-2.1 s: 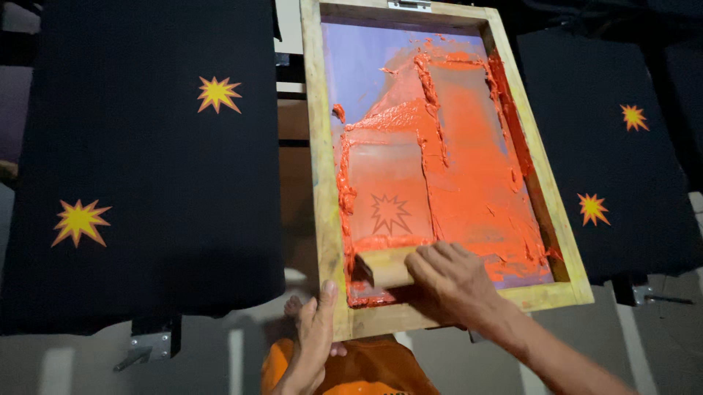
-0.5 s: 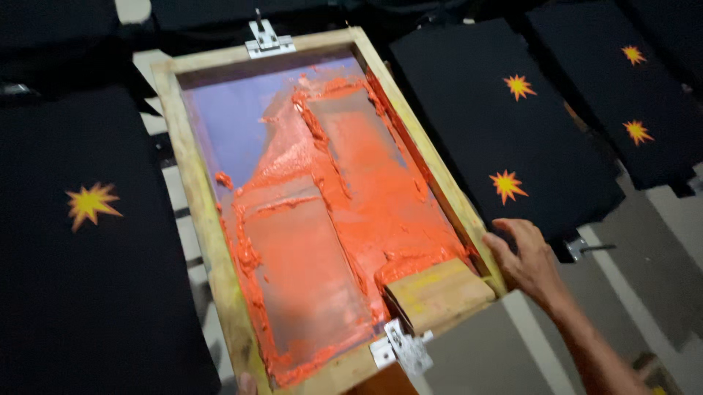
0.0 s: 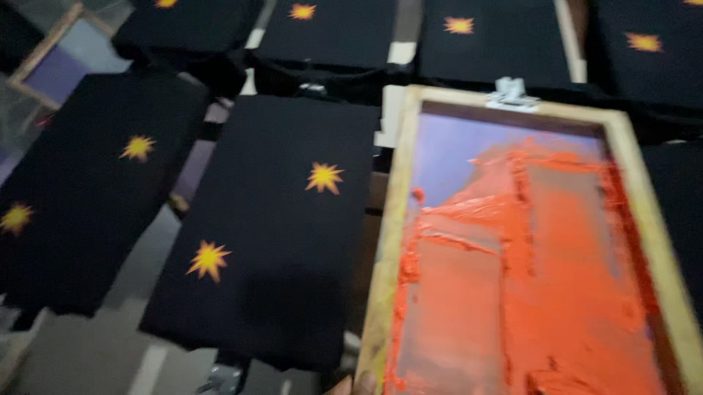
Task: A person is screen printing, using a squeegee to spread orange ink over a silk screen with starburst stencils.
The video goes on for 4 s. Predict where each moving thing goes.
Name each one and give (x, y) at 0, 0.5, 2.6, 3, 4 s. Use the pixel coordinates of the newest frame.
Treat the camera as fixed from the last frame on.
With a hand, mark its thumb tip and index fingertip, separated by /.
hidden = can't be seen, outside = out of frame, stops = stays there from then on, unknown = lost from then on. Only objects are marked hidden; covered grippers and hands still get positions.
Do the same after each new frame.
wooden silk screen frame: (527, 280) (681, 234) (502, 260) (494, 235) (535, 254)
left hand: (229, 293)/(211, 298) (456, 366)/(433, 376) outside/(485, 393) outside/(567, 392) outside

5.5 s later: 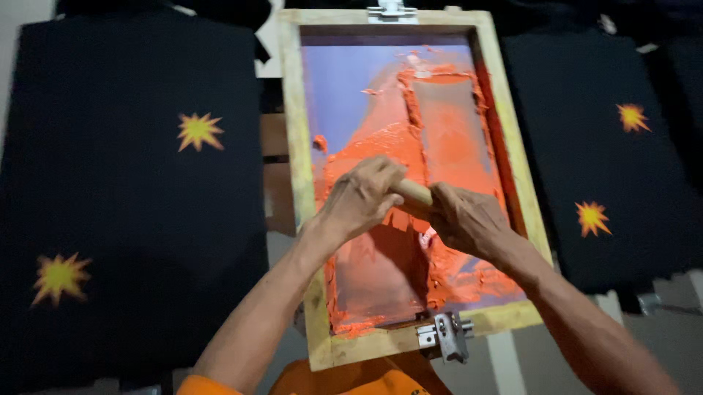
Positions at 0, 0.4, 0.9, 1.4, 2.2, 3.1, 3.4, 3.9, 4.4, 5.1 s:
wooden squeegee: (409, 197) (478, 256) (454, 216) (372, 193) (392, 195) (370, 187) (365, 193) (377, 274) (382, 214) (371, 182)
left hand: (401, 208)/(399, 188) (344, 276)/(343, 266) (290, 315)/(292, 310) (298, 300)/(297, 296) (328, 240)/(322, 230) (350, 211)/(348, 189) (342, 215)/(345, 199) (352, 292)/(358, 280) (361, 229)/(365, 229) (355, 198)/(354, 188)
right hand: (436, 227)/(438, 207) (482, 278)/(503, 269) (445, 228)/(473, 228) (390, 199)/(391, 195) (404, 196)/(403, 192) (392, 196)/(391, 186) (389, 199)/(388, 190) (406, 273)/(401, 274) (405, 226)/(403, 220) (398, 199)/(397, 180)

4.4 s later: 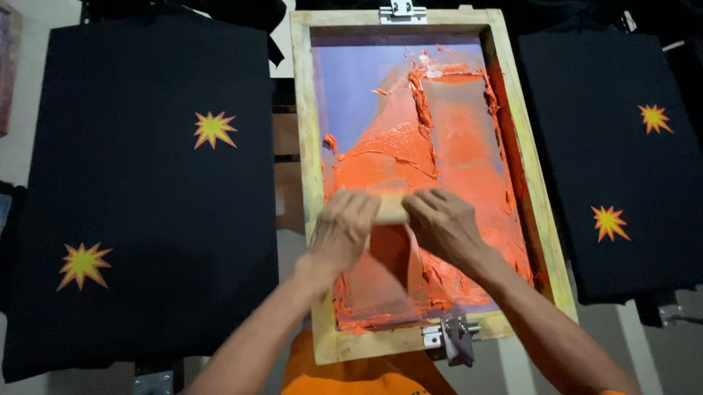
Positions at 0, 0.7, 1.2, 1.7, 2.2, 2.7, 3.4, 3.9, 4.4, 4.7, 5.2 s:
wooden squeegee: (390, 212) (381, 179) (386, 255) (384, 212) (381, 189) (365, 223) (391, 185) (386, 247) (395, 234) (383, 231) (380, 180)
left hand: (368, 226)/(372, 225) (364, 196)/(363, 185) (364, 271)/(365, 266) (364, 233)/(365, 228) (361, 204)/(362, 194) (350, 238)/(349, 232) (371, 209)/(374, 195) (369, 268)/(367, 259) (375, 253)/(376, 246) (365, 243)/(370, 241) (366, 199)/(365, 188)
right hand: (413, 224)/(411, 218) (407, 198)/(407, 179) (405, 250)/(410, 253) (407, 224)/(411, 223) (407, 199)/(404, 191) (378, 221)/(386, 215) (404, 196)/(414, 188) (405, 244)/(409, 247) (409, 250)/(418, 239) (403, 240)/(401, 239) (401, 180)/(401, 179)

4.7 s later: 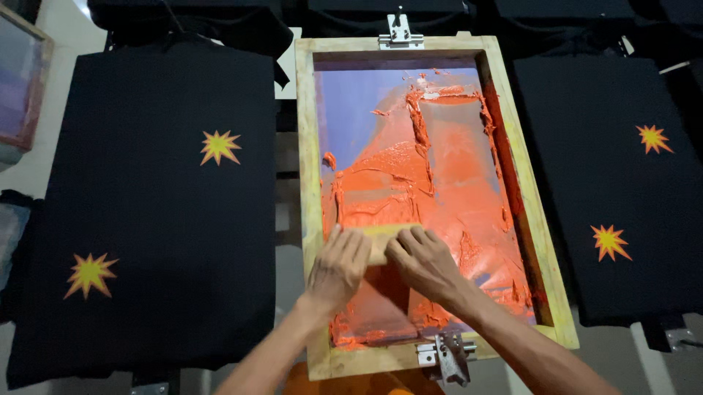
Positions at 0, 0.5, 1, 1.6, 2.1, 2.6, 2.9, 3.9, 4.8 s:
wooden squeegee: (379, 244) (378, 194) (389, 309) (373, 246) (374, 190) (383, 303) (410, 284) (456, 91) (478, 184)
left hand: (361, 255)/(365, 253) (364, 212)/(363, 201) (367, 325)/(369, 320) (359, 260)/(362, 256) (362, 203)/(360, 195) (369, 317)/(368, 311) (407, 305)/(392, 287) (442, 107)/(445, 97) (461, 194)/(462, 186)
right hand: (399, 253)/(397, 251) (398, 194)/(398, 193) (403, 304)/(411, 311) (392, 259)/(390, 259) (395, 204)/(393, 187) (397, 293)/(405, 303) (412, 306)/(435, 287) (477, 120)/(475, 94) (480, 194)/(494, 179)

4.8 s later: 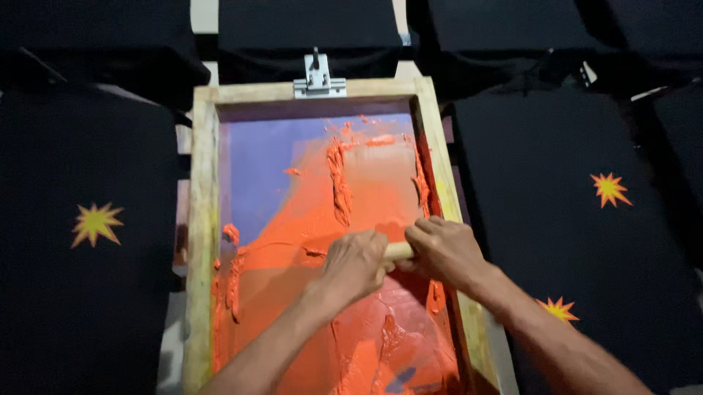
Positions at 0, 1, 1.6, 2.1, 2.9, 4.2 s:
wooden squeegee: (398, 253) (383, 242) (381, 155) (396, 253) (415, 217) (395, 262)
left hand: (377, 266)/(379, 257) (379, 266)/(366, 253) (368, 175)/(365, 164) (377, 269)/(376, 260) (399, 234)/(400, 222) (376, 273)/(376, 263)
right hand: (402, 263)/(416, 247) (401, 260)/(410, 242) (390, 159)/(395, 157) (403, 265)/(413, 251) (429, 226)/(428, 227) (405, 266)/(413, 253)

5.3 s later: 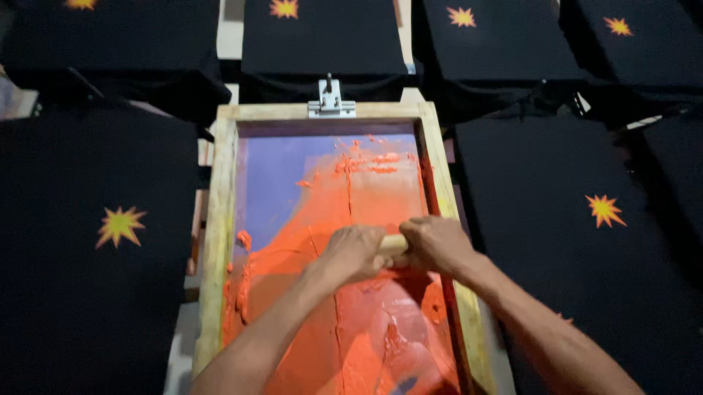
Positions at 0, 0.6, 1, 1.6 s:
wooden squeegee: (393, 246) (387, 183) (392, 280) (400, 350)
left hand: (384, 263)/(377, 254) (380, 200)/(372, 193) (385, 296)/(379, 280) outside
right hand: (405, 265)/(415, 248) (390, 193)/(402, 184) (407, 280)/(412, 278) (420, 369)/(421, 360)

